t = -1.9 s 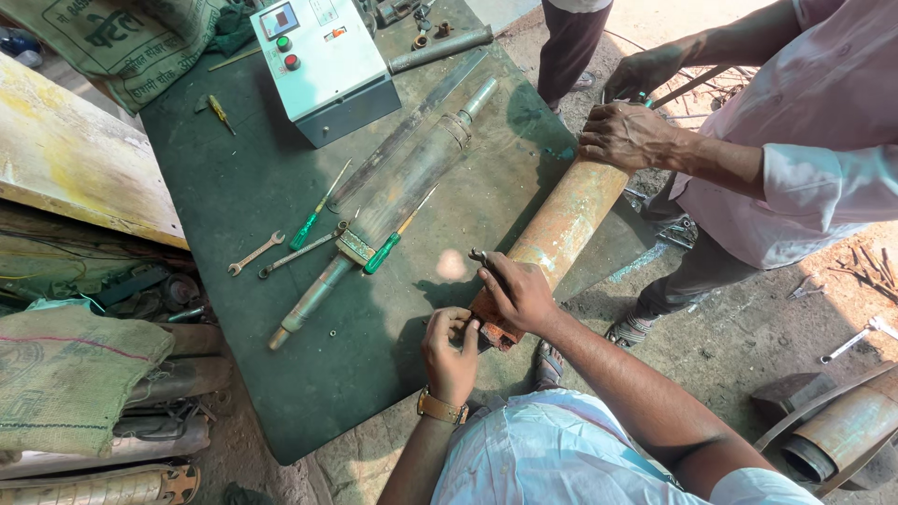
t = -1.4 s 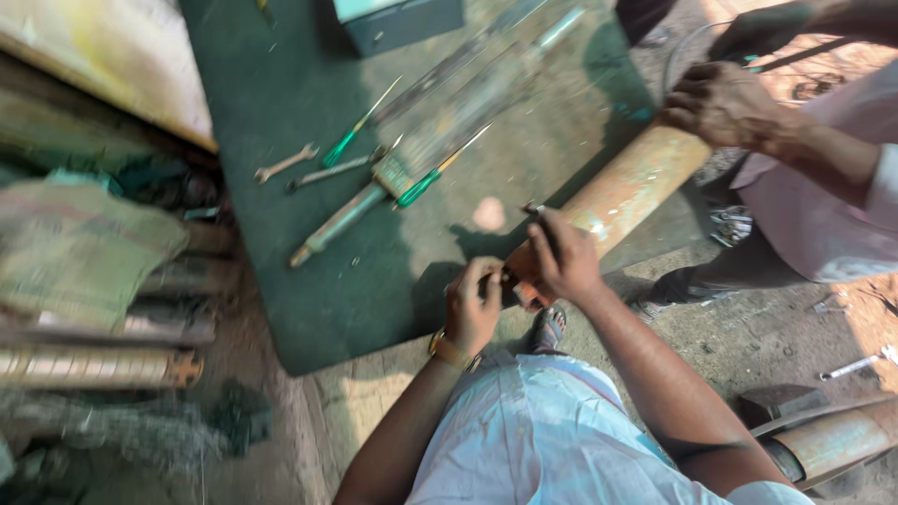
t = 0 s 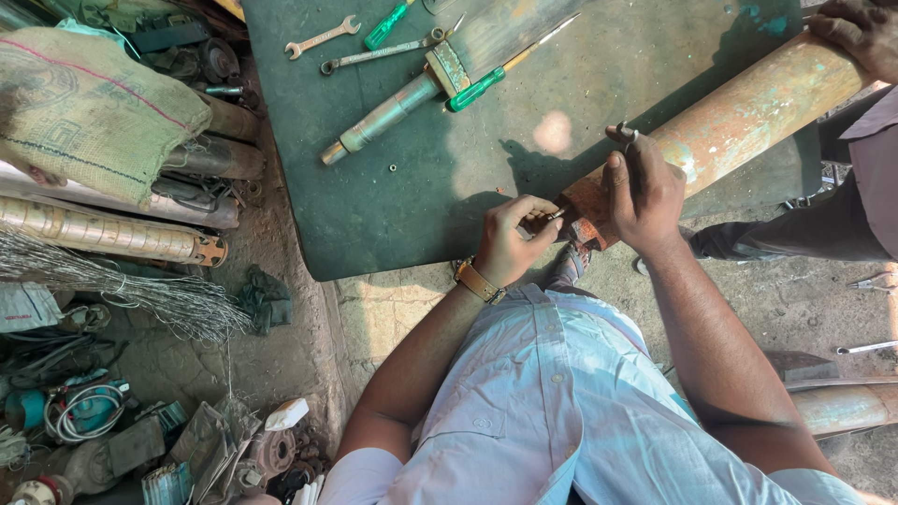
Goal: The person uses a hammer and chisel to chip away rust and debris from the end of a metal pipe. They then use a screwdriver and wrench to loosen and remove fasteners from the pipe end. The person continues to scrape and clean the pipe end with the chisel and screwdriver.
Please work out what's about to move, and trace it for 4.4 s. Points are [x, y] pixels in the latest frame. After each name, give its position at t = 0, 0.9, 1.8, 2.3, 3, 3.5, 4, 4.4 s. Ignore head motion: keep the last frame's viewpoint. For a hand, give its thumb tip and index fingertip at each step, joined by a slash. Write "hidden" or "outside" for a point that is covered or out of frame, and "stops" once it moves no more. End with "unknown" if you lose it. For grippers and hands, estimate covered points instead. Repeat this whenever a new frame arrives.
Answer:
rusty metal pipe: [716, 135] [660, 148] [664, 184] [636, 193] [581, 181] [680, 140] [702, 140] [700, 153]
small silver open-end wrench: [629, 149] [643, 149] [642, 263] [581, 283] [543, 300] [642, 260] [698, 178] [667, 212]
short threaded metal stud: [547, 217] [408, 121] stops
left hand: [558, 222]/[551, 213] [356, 176]/[354, 160] [614, 225]/[647, 182] [603, 218]/[635, 178] [566, 223]/[574, 124] [581, 236]/[586, 129] [598, 237]/[607, 137] [529, 134]/[522, 93]
right hand: [616, 152]/[615, 129] [631, 145]/[630, 130] [653, 262]/[655, 264] [579, 285]/[585, 273] [537, 303]/[549, 291] [628, 247]/[634, 236] [674, 174]/[730, 146] [655, 202]/[694, 171]

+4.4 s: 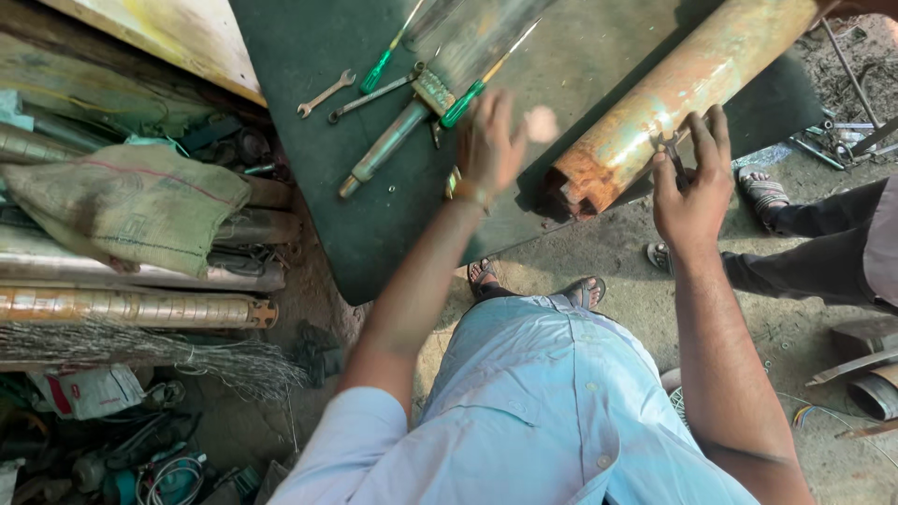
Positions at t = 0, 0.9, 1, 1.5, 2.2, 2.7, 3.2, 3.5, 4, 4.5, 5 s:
rusty metal pipe: [688, 91] [623, 141] [623, 141] [619, 142] [582, 160] [580, 156] [596, 153] [594, 154] [609, 143] [621, 135] [658, 106]
small silver open-end wrench: [675, 161] [639, 259] [604, 256] [605, 328] hidden hidden hidden hidden hidden hidden hidden
green-handled flat screwdriver with yellowish shaft: [484, 77] [497, 139] [543, 199] [586, 295] [535, 291] [567, 279] [567, 293] [563, 293] [568, 283] [567, 284] [617, 267]
left hand: [526, 125]/[511, 88] [520, 126]/[506, 126] [549, 190]/[544, 194] [561, 243]/[582, 160] [550, 228]/[577, 168] [550, 228]/[573, 170] [558, 216]/[572, 181] [556, 216]/[559, 212] [555, 219]/[559, 214] [555, 218]/[561, 213] [563, 223]/[566, 215]
right hand: [660, 154]/[692, 115] [636, 249]/[632, 238] [593, 261]/[590, 246] [580, 323]/[587, 284] [535, 302]/[543, 273] [570, 303]/[573, 263] [567, 301]/[570, 268] [564, 299]/[567, 267] [567, 299]/[573, 265] [563, 298]/[574, 265] [627, 284]/[616, 251]

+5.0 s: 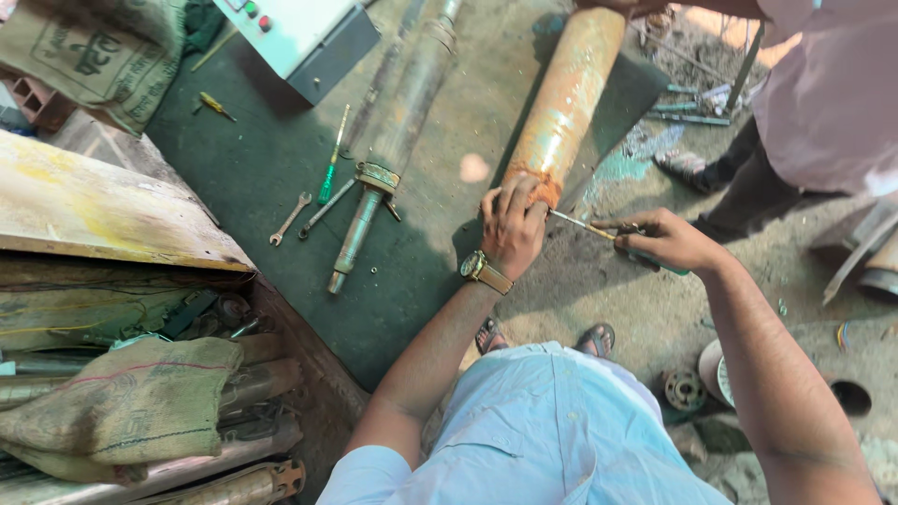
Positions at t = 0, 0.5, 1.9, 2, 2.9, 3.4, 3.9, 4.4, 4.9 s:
rusty metal pipe: [568, 101] [572, 93] [551, 109] [551, 109] [551, 109] [551, 109] [551, 109] [551, 109] [576, 84]
small silver open-end wrench: hidden hidden hidden hidden hidden hidden hidden [548, 212] [657, 202]
green-handled flat screwdriver with yellowish shaft: [606, 234] [605, 248] [565, 299] [551, 302] [491, 284] [486, 276] [440, 249] [405, 246] [405, 246]
left hand: [544, 215]/[543, 207] [546, 216]/[545, 209] [379, 263]/[379, 255] [382, 259]/[381, 250] [354, 257]/[334, 243] [334, 247]/[314, 229] [313, 250]/[301, 239] [468, 234]/[445, 195] [569, 185]/[527, 115]
right hand: [621, 245]/[598, 225] [609, 253]/[588, 232] [558, 303]/[552, 297] [544, 303]/[540, 304] [475, 282]/[478, 292] [466, 270]/[470, 280] [428, 251]/[441, 248] [545, 211]/[544, 202] [643, 197]/[638, 191]

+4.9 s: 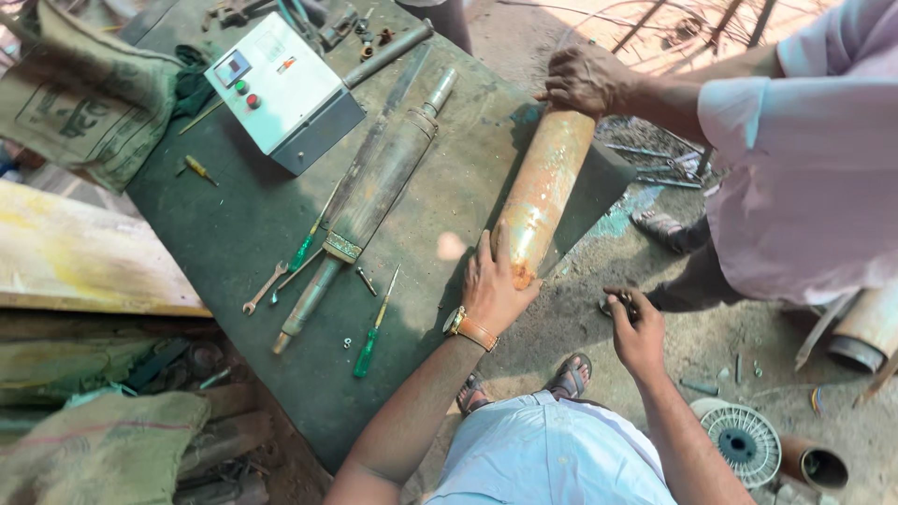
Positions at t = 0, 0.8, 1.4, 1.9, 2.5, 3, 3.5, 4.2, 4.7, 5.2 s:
rusty metal pipe: [544, 189] [550, 182] [530, 191] [531, 195] [554, 187] [536, 183] [528, 178] [514, 185] stops
small silver open-end wrench: [624, 302] [597, 287] [534, 305] [521, 302] [576, 316] [559, 302] [556, 303] [516, 302] [497, 293] [539, 219]
left hand: [538, 286]/[497, 220] [541, 283]/[497, 213] [522, 285]/[479, 213] [524, 272]/[474, 220] [571, 280]/[514, 232] [535, 271]/[496, 224] [560, 259]/[517, 198] [526, 275]/[480, 202] [499, 269]/[465, 200] [513, 265]/[466, 196]
right hand: [611, 297]/[606, 289] [584, 290]/[579, 288] [531, 315]/[518, 316] [505, 299]/[503, 319] [567, 308]/[564, 327] [543, 302]/[548, 319] [534, 308]/[544, 319] [498, 308]/[519, 325] [478, 297]/[489, 307] [525, 225]/[524, 227]

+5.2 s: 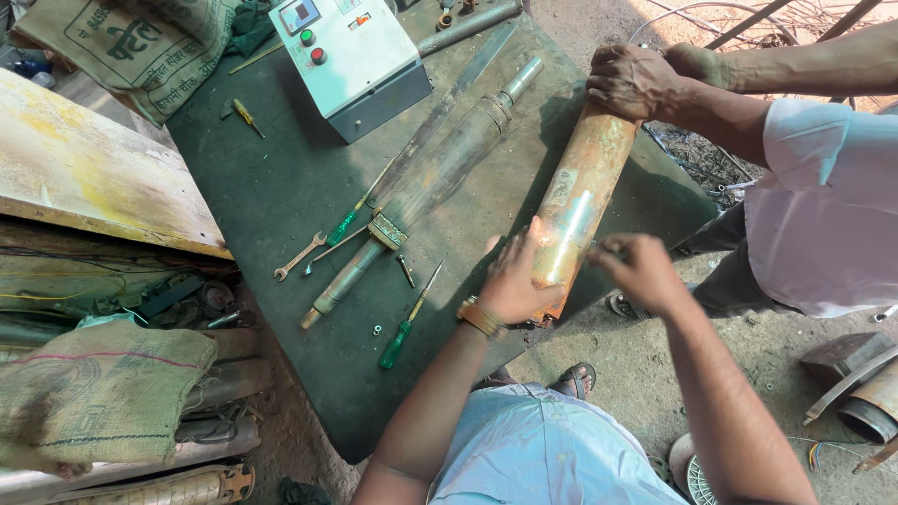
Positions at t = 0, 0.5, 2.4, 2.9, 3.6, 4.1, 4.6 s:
rusty metal pipe: [581, 203] [587, 188] [599, 214] [615, 238] [593, 260] [544, 289] [554, 288]
small silver open-end wrench: [606, 251] hidden hidden hidden [627, 352] [546, 400] [563, 406]
left hand: [567, 294]/[531, 212] [577, 299]/[538, 213] [532, 293]/[519, 214] [576, 327]/[536, 250] [553, 309]/[577, 293] [528, 315]/[547, 330] [539, 312]/[554, 326]
right hand: [590, 255]/[587, 255] [646, 44]/[632, 27] unknown

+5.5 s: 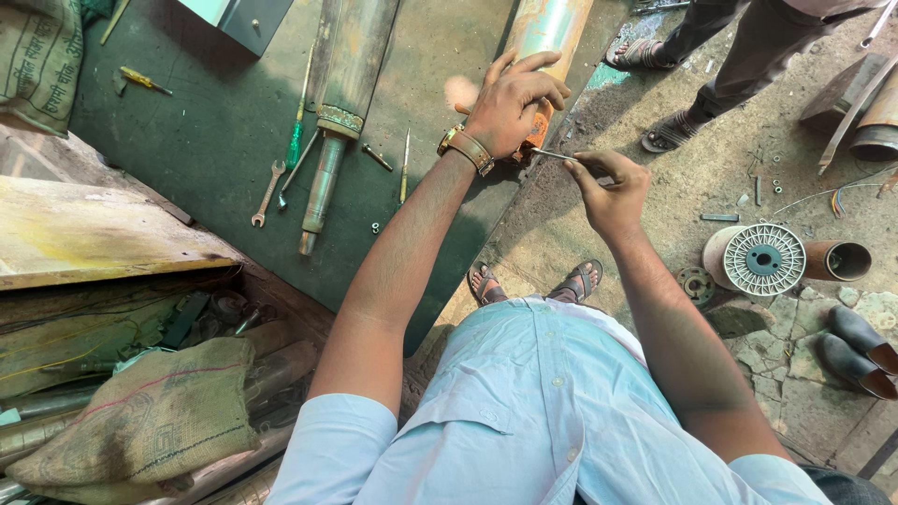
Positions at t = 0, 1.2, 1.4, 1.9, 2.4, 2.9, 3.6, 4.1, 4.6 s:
rusty metal pipe: [547, 31] [542, 44] [544, 38] [540, 46] [540, 47] [541, 41] [529, 52] [529, 49] [534, 18]
small silver open-end wrench: [558, 156] [552, 151] [547, 144] [559, 140] [555, 139] [555, 137] [555, 134] [547, 157] [544, 149]
left hand: [529, 101]/[553, 109] [539, 114]/[556, 118] [533, 143]/[542, 147] [552, 156]/[538, 150] [547, 154]/[537, 147] [538, 146]/[554, 113] [532, 121]/[555, 123] [535, 123]/[554, 119] [544, 159]/[531, 142]
right hand: [569, 164]/[574, 160] [552, 155]/[554, 138] [551, 146]/[564, 135] [711, 113]/[695, 117] [665, 86]/[643, 90] [515, 84]/[517, 92] [565, 122]/[574, 121] [561, 165]/[566, 165] [553, 155]/[562, 151]

